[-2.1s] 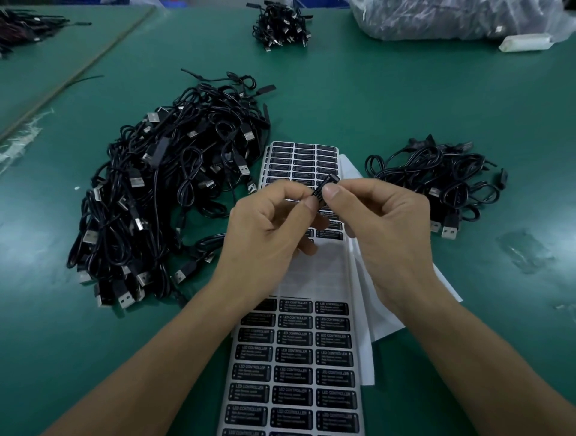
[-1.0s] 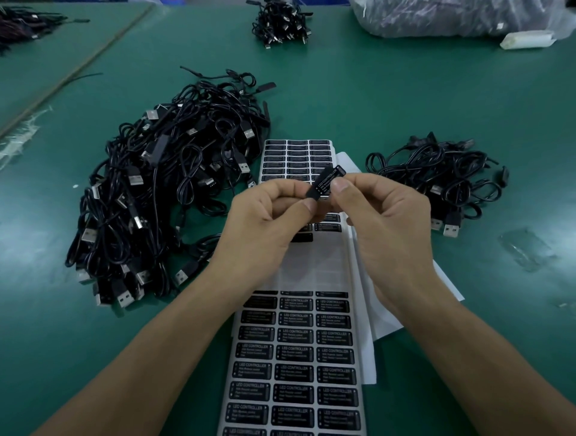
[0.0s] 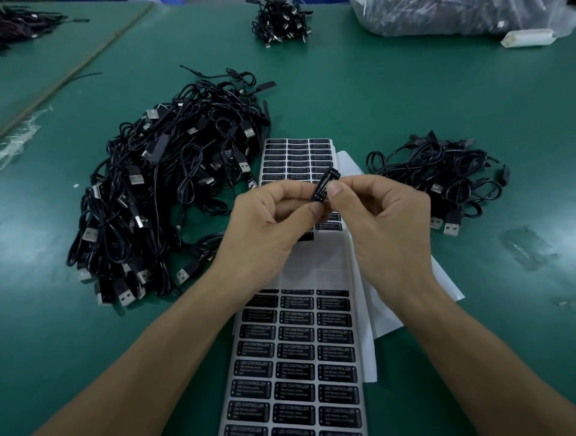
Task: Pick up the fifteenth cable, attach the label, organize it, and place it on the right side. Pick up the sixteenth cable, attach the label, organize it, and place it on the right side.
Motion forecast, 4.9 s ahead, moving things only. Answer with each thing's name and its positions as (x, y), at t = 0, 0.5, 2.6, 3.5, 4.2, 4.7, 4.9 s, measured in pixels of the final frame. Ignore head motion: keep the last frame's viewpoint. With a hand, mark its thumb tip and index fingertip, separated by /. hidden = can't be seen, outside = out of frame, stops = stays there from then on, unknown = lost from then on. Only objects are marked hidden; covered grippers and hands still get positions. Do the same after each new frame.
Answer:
black USB cable: (261, 229) (262, 229) (291, 212) (430, 173) stops
black USB cable: hidden hidden hidden hidden (213, 187) (252, 200) (263, 222)
left hand: (320, 208)/(325, 194) (320, 206)/(326, 197) (260, 118)/(287, 142) (244, 197)/(215, 172) (223, 173)/(222, 184) (225, 129)/(244, 139) (266, 156)/(282, 177)
right hand: (330, 182)/(323, 186) (329, 185)/(323, 189) (284, 226)/(274, 225) (433, 146)/(424, 136) (311, 220)/(301, 226) (287, 231)/(292, 177) (289, 226)/(287, 169)

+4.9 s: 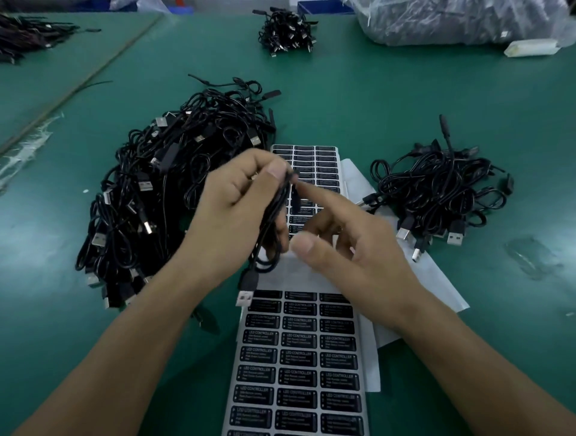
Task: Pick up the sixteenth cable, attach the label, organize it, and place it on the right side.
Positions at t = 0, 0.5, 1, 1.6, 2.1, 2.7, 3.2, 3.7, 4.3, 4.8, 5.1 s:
black USB cable: (270, 229) (251, 225) (268, 214) (282, 200) (289, 210) (289, 209) (290, 208) (283, 202) (283, 202) (276, 199) (248, 180)
partly used sheet of black labels: (301, 215) (301, 215) (301, 215) (306, 214) (311, 214) (313, 204) (314, 210) (311, 217) (311, 214) stops
small black label: (302, 239) (302, 239) (302, 239) (309, 237) (315, 235) (311, 233) (315, 236) hidden hidden hidden (305, 221)
left hand: (273, 164)/(289, 184) (277, 186)/(275, 209) (300, 201)/(298, 229) (321, 221)/(287, 225) (323, 253)/(293, 226) (337, 238)/(299, 225) (333, 243)/(305, 226) (317, 239)/(278, 227) (331, 238)/(292, 227) (311, 234)/(277, 219) (288, 211)/(248, 200)
right hand: (296, 233)/(294, 177) (330, 207)/(328, 210) (320, 211)/(329, 181) (317, 245)/(348, 199) (324, 244)/(333, 231) (327, 225)/(332, 204) (330, 231)/(340, 209) (325, 231)/(335, 212) (325, 230)/(334, 212) (327, 232)/(334, 211) (327, 232)/(341, 211)

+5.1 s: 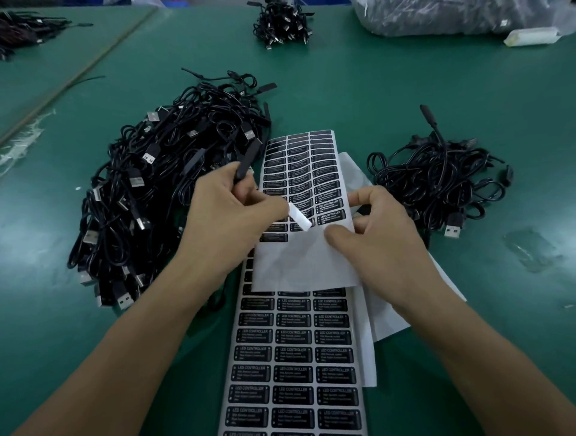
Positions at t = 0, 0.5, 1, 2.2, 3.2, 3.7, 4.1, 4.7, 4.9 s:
black USB cable: (240, 175) (256, 185) (260, 186) (263, 224) (264, 226) stops
small black label: (299, 216) (309, 220) (313, 204) (326, 180) (321, 187) stops
left hand: (282, 207)/(240, 196) (306, 218)/(257, 207) (301, 200)/(262, 202) (302, 192)/(313, 222) (308, 206)/(332, 224) (308, 206)/(328, 227) (306, 208)/(328, 228) (311, 210)/(332, 230) (311, 202)/(335, 228)
right hand: (322, 227)/(337, 205) (303, 245)/(321, 222) (314, 208)/(312, 215) (324, 189)/(321, 191) (325, 193)/(318, 198) (324, 192)/(317, 200) (323, 195)/(320, 201) stops

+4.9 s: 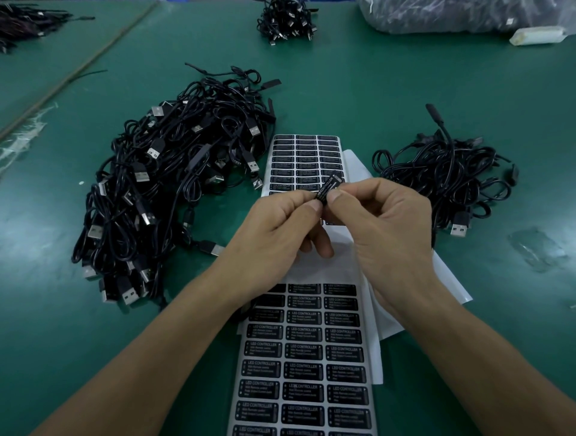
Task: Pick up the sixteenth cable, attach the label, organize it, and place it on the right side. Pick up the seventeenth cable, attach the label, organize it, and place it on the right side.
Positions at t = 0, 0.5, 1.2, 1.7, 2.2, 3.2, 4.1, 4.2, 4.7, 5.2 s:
black USB cable: (272, 225) (271, 225) (271, 226) (272, 226) (286, 218) (318, 211) (427, 181) stops
left hand: (317, 199)/(341, 226) (316, 197)/(340, 222) (315, 203)/(332, 231) (311, 202)/(336, 227) (324, 196)/(317, 232) (244, 147)/(273, 156) (263, 170)/(245, 135) (254, 165)/(241, 142) unknown
right hand: (330, 194)/(329, 199) (329, 194)/(327, 200) (326, 196)/(326, 202) (320, 193)/(350, 197) (331, 181)/(323, 194) (337, 181)/(331, 157) (388, 167)/(380, 165) (375, 175)/(365, 178) (362, 186)/(350, 191) (323, 211)/(318, 193)

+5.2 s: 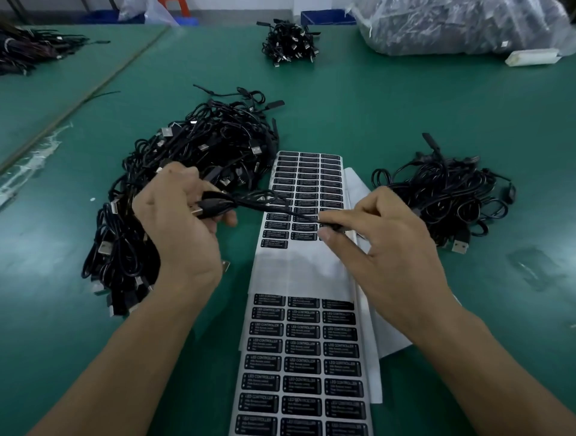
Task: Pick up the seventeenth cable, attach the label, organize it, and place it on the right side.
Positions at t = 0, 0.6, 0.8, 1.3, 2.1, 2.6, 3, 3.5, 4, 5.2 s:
black USB cable: (256, 203) (288, 228) (290, 234) (249, 185) (275, 207) (277, 219) (287, 224) (283, 215) (281, 214) (259, 199)
partly used sheet of black labels: (304, 222) (304, 222) (304, 222) (309, 209) (318, 201) (332, 200) (332, 204) (331, 208) (330, 210) (315, 228)
small black label: (275, 244) (279, 236) (281, 233) (284, 227) (295, 234) (308, 240) (308, 245) hidden hidden (318, 224)
left hand: (192, 176)/(194, 192) (313, 212)/(314, 203) (320, 227)/(321, 233) (279, 189)/(259, 207) (322, 236)/(287, 217) (330, 263)/(295, 233) (337, 257)/(303, 237) (325, 245)/(308, 237) (313, 235)/(299, 237) (298, 212)/(265, 220)
right hand: (325, 227)/(321, 209) (318, 241)/(306, 217) (312, 237)/(330, 214) (309, 257)/(339, 200) (342, 230)/(367, 179) (327, 243)/(337, 232) (326, 244)/(336, 229) (324, 246)/(326, 228) (324, 247)/(329, 223) (319, 232)/(319, 241)

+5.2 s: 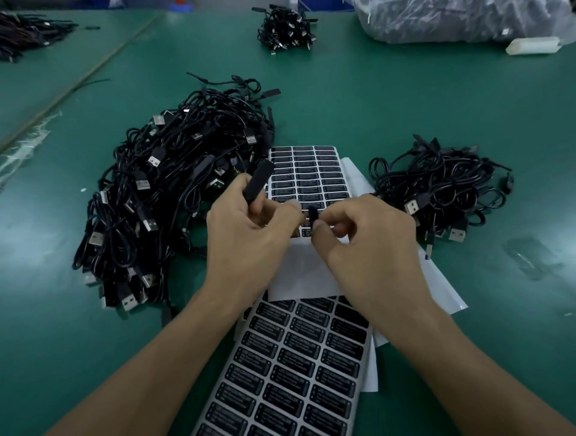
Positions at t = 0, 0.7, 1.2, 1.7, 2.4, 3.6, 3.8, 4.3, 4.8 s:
black USB cable: (252, 191) (265, 207) (282, 220) (280, 225) (270, 228) stops
small black label: (312, 216) (341, 184) (360, 150) (358, 156) (321, 194) (320, 199) stops
left hand: (291, 203)/(258, 212) (278, 189)/(289, 223) (307, 208)/(316, 209) (310, 210)/(313, 225) (307, 216)/(316, 230) (311, 215)/(323, 224) (311, 215)/(323, 222) (310, 217)/(320, 227) (311, 212)/(320, 225)
right hand: (314, 223)/(313, 233) (341, 189)/(340, 190) (325, 195)/(357, 153) (340, 179)/(355, 163) (322, 200)/(314, 206) (322, 205)/(317, 213) (322, 204)/(317, 213) (318, 206)/(315, 214) (317, 209)/(314, 215)

